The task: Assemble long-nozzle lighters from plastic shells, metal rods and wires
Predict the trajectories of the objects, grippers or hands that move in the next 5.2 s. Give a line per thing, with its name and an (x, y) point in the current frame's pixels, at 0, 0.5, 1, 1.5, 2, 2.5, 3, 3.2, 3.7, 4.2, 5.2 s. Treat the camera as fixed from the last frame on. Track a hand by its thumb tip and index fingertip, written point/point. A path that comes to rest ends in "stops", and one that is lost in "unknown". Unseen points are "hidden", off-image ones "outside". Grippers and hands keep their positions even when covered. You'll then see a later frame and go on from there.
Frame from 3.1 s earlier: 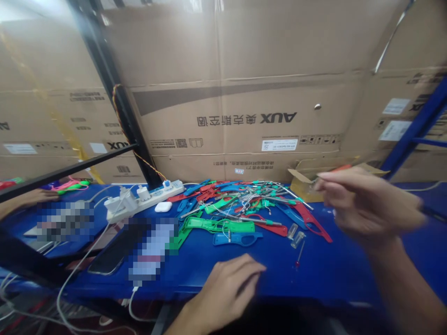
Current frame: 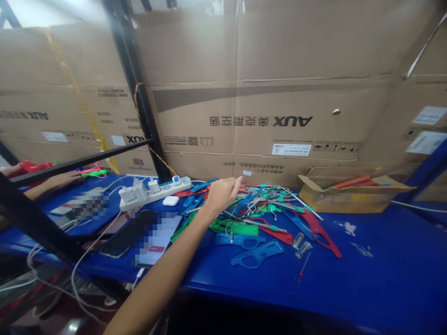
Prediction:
metal rod with green tip and wires: hidden hidden hidden hidden hidden hidden hidden (269, 197) (268, 181) (268, 170) (269, 186)
left hand: (240, 179)/(236, 192) (239, 179)/(235, 192) (235, 180)/(230, 187) (223, 195)/(220, 193) (229, 197)/(231, 195) (225, 198)/(222, 193) (246, 193)/(248, 186) (260, 202)/(262, 190) (251, 188)/(254, 191) (265, 191)/(263, 191) (276, 208)/(273, 211)

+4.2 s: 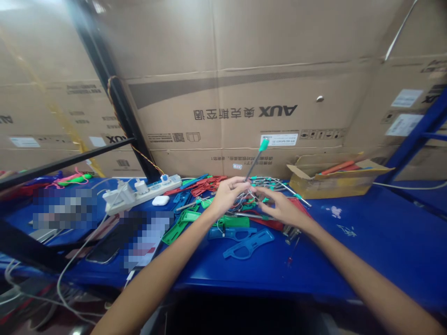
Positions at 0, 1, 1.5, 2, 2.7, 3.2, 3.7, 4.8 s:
metal rod with green tip and wires: (255, 162) (257, 179) (251, 187) stops
left hand: (252, 184)/(252, 184) (264, 199)/(263, 202) (253, 194)/(257, 189) (251, 190)/(252, 185) (249, 188)/(251, 187) (250, 190)/(251, 188) (254, 192)/(254, 186) (242, 196)/(259, 184)
right hand: (258, 202)/(247, 190) (258, 194)/(251, 188) (260, 203)/(258, 191) (265, 194)/(262, 188) (267, 192)/(264, 191) (267, 192)/(264, 192) (269, 191)/(266, 191) (265, 197)/(265, 178)

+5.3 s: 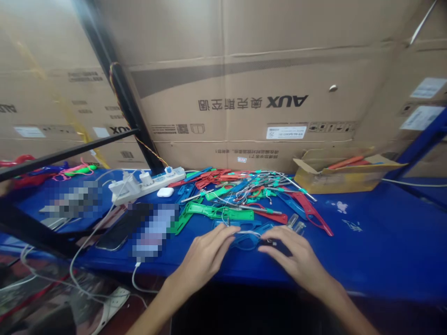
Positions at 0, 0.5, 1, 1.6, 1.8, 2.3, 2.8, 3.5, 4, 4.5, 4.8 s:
metal rod with green tip and wires: (226, 235) (215, 243) (210, 245) (210, 245) (212, 244) (213, 245) (217, 246) (213, 251) (213, 247) stops
left hand: (230, 241)/(240, 231) (238, 243)/(239, 245) (240, 241)/(240, 235) (226, 243)/(230, 242) (224, 242)/(229, 241) (227, 244)/(232, 243) (230, 247)/(234, 240) (231, 248)/(234, 247) (231, 245)/(234, 246) (231, 243)/(234, 245) (231, 244)/(236, 240)
right hand: (262, 248)/(261, 243) (262, 252)/(261, 249) (261, 249)/(258, 247) (258, 241)/(256, 243) (258, 246)/(255, 239) (264, 249)/(257, 245) (264, 243)/(258, 242) (262, 239)/(255, 240) (263, 247)/(256, 247) stops

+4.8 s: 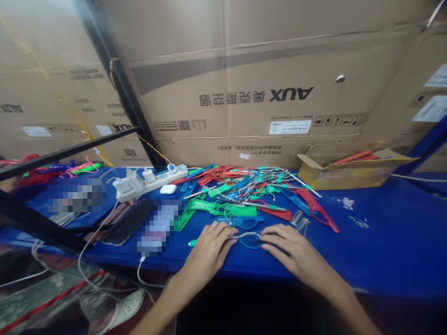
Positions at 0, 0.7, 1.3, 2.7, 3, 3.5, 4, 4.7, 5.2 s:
left hand: (234, 240)/(239, 236) (231, 240)/(250, 234) (228, 241)/(248, 235) (249, 241)/(250, 237) (245, 229)/(245, 231) (232, 236)/(235, 238) (234, 238)/(236, 239) (224, 182)/(229, 184) (224, 188)/(227, 187)

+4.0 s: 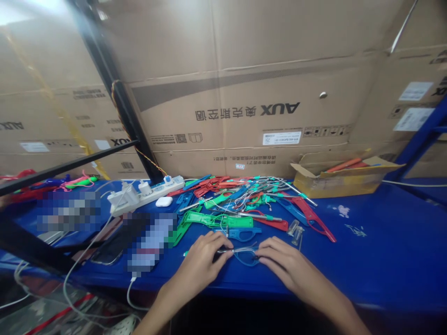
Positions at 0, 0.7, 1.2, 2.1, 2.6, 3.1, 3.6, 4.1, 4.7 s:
left hand: (231, 251)/(233, 253) (220, 193)/(226, 195) (221, 198)/(224, 197) (238, 252)/(245, 253) (243, 248)/(245, 253) (245, 249)/(249, 252) (245, 248)/(251, 249) (241, 254)/(248, 247) (233, 253)/(235, 256)
right hand: (263, 260)/(253, 260) (261, 260)/(253, 259) (262, 260)/(255, 258) (266, 259)/(262, 263) (264, 260)/(262, 262) (265, 259)/(263, 263) (265, 258)/(263, 262) (262, 267)/(247, 253) (264, 266)/(247, 252)

